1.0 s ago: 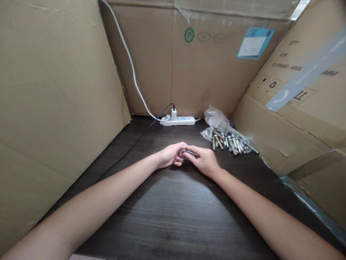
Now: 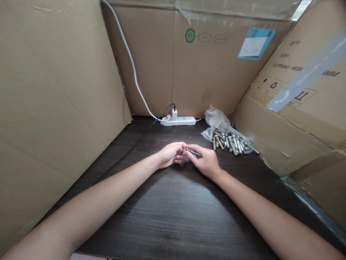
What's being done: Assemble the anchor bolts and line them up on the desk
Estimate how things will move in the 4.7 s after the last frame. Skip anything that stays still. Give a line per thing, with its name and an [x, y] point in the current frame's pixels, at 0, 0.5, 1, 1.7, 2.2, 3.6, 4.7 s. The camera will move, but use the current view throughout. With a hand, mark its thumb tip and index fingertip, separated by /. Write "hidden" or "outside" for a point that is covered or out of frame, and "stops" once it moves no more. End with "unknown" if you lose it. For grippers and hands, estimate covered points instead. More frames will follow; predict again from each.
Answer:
silver anchor bolt: [192, 152] [191, 152] [191, 154] [193, 151] [188, 143] [178, 127] [178, 127]
metal bolt sleeve: hidden hidden hidden hidden [172, 133] [171, 127] [169, 126]
left hand: [185, 151]/[185, 150] [186, 145]/[185, 151] [186, 153]/[187, 151] [190, 147]/[186, 153] [169, 134]/[170, 134] [169, 132]/[175, 128] [154, 122]/[158, 126]
right hand: [187, 153]/[185, 148] [186, 154]/[183, 148] [188, 154]/[185, 149] [193, 152]/[191, 149] [190, 145]/[189, 144] [186, 126]/[184, 127] [203, 120]/[203, 124]

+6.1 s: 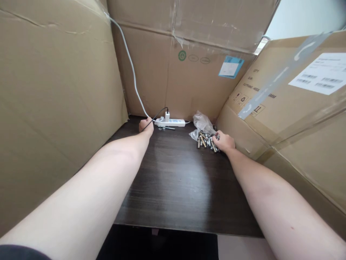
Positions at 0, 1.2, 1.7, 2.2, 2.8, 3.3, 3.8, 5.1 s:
silver anchor bolt: [217, 137] [193, 147] [184, 156] stops
left hand: [148, 119]/[151, 123] [171, 141]/[170, 146] [182, 157]/[184, 156] [180, 153]/[182, 153] [179, 151]/[178, 156] [180, 154]/[183, 154] [180, 154]/[180, 155] [180, 159]/[177, 164]
right hand: [214, 137]/[216, 137] [189, 148]/[195, 151] [183, 159]/[182, 158] [182, 157]/[180, 156] [183, 158]/[183, 158] stops

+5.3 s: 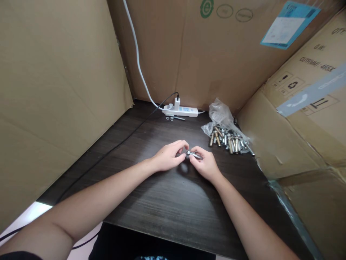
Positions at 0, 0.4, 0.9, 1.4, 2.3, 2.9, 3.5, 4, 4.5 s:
left hand: [184, 155]/[187, 153] [186, 158]/[189, 154] [188, 155]/[183, 161] [188, 158]/[188, 156] [188, 156]/[186, 156] [187, 159]/[189, 155] [189, 155]/[186, 158] [188, 155]/[185, 158] [186, 158]/[187, 155]

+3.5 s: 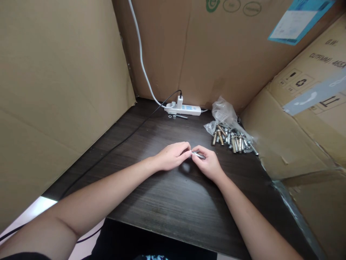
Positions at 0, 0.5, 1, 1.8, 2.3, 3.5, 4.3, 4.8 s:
right hand: [192, 156]/[191, 157] [191, 156]/[191, 157] [191, 155]/[191, 156] [191, 156]/[190, 157] [191, 156]/[191, 158] [188, 157]/[185, 150] [187, 158]/[188, 152] [189, 156]/[188, 154]

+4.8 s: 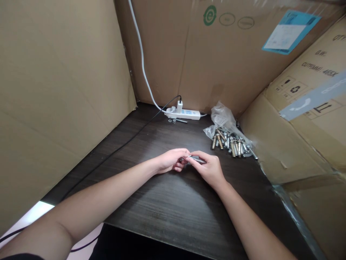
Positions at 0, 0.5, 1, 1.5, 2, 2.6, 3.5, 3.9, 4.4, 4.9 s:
silver anchor bolt: [196, 159] [196, 160] [196, 161] [198, 162] [198, 162] [197, 160] [192, 157] [195, 145] [180, 128] [180, 129]
metal bolt sleeve: hidden hidden hidden hidden hidden hidden [185, 153] [175, 136] [170, 124] [171, 124]
left hand: [191, 156]/[187, 159] [192, 154]/[187, 159] [192, 157]/[187, 160] [193, 159]/[192, 163] [196, 161]/[194, 163] [197, 162]/[195, 165] [184, 151]/[182, 153] [172, 136]/[171, 136] [168, 125]/[168, 125] [168, 132]/[174, 134]
right hand: [189, 160]/[188, 158] [189, 161]/[185, 157] [192, 161]/[189, 156] [192, 162]/[189, 159] [194, 163]/[189, 159] [192, 160]/[189, 159] [194, 153]/[202, 167] [199, 149]/[199, 155] [184, 130]/[184, 130] [208, 143]/[205, 142]

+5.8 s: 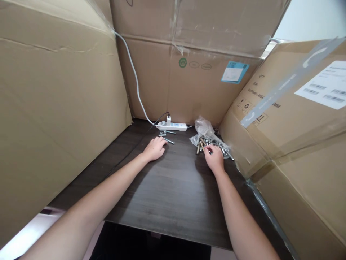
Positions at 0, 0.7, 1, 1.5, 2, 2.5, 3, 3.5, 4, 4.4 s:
left hand: [162, 148]/[167, 147] [169, 146]/[173, 139] [162, 143]/[163, 138] [165, 147]/[170, 142] [163, 150]/[165, 154] [169, 149]/[175, 144] [177, 146]/[178, 139] [171, 148]/[172, 144] [168, 147]/[169, 139] [162, 141]/[162, 134]
right hand: [206, 149]/[204, 150] [207, 150]/[205, 150] [207, 150]/[205, 150] [206, 150]/[205, 151] [211, 150]/[209, 150] [197, 154]/[195, 152] [196, 154]/[195, 153] [196, 155]/[195, 153] stops

